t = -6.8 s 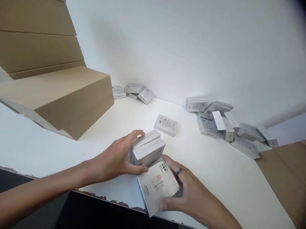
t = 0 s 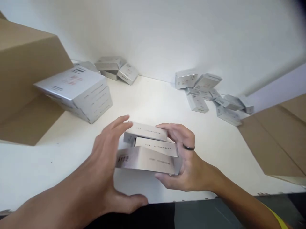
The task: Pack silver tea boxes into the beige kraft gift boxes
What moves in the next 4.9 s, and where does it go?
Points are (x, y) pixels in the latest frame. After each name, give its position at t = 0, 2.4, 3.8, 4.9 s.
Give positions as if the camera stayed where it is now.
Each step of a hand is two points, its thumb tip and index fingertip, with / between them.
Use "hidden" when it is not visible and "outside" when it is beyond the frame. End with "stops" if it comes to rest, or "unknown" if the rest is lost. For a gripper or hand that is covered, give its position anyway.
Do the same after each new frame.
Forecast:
silver tea box: (147, 160) (136, 180) (128, 189) hidden
silver tea box: (155, 146) hidden (126, 165) hidden
right hand: (160, 177)/(170, 127) (129, 172)/(127, 141) (156, 147)/(149, 114) (194, 108)/(216, 102)

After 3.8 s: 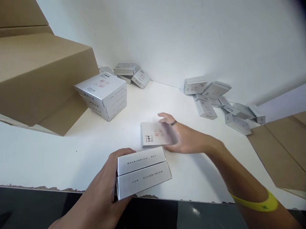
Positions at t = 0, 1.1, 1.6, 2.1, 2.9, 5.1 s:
silver tea box: (144, 180) hidden (138, 184) (151, 185) (150, 182) (156, 175)
silver tea box: (142, 160) hidden (139, 162) (152, 164) (151, 161) (154, 157)
silver tea box: (158, 134) hidden (140, 145) (151, 148) (153, 145) (157, 142)
silver tea box: (206, 109) (208, 109) (226, 122) (141, 130) (154, 125) (188, 123)
right hand: (167, 147)/(162, 116) (203, 114)/(225, 110) (216, 126)/(237, 120) (182, 151)/(198, 124) (167, 139)/(172, 115) (199, 107)/(190, 128)

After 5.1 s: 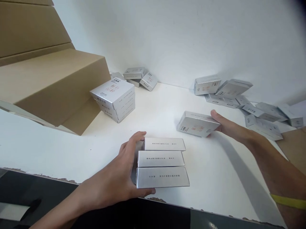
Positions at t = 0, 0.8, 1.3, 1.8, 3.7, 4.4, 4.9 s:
silver tea box: (163, 177) (162, 179) (165, 186) hidden (173, 175) (176, 179) (178, 183)
silver tea box: (161, 159) (160, 158) (158, 159) (159, 150) stops
silver tea box: (164, 144) (164, 144) (162, 133) stops
silver tea box: (197, 125) (157, 132) (158, 132) (159, 132) (158, 123) stops
left hand: (155, 196)/(146, 135) (149, 228)/(144, 134) outside/(135, 128) (145, 221)/(136, 128) (139, 219)/(138, 127) (143, 219)/(139, 127) (143, 225)/(139, 127)
right hand: (210, 108)/(201, 131) (165, 191)/(186, 163) (167, 186)/(174, 175) unknown

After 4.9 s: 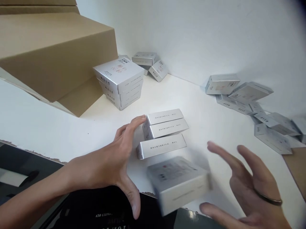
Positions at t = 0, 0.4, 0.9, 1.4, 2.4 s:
silver tea box: (179, 183) (175, 173) (170, 161) (182, 164) (180, 154)
silver tea box: (162, 146) (162, 146) (165, 144) (183, 147) (184, 140)
silver tea box: (168, 128) (168, 128) (170, 130) (182, 132) (185, 126)
silver tea box: (164, 116) (164, 118) (165, 119) (176, 121) (182, 116)
right hand: (204, 191)/(238, 148) (179, 189)/(204, 133) (170, 177)/(184, 114) (175, 181)/(193, 121) (174, 171)/(190, 113)

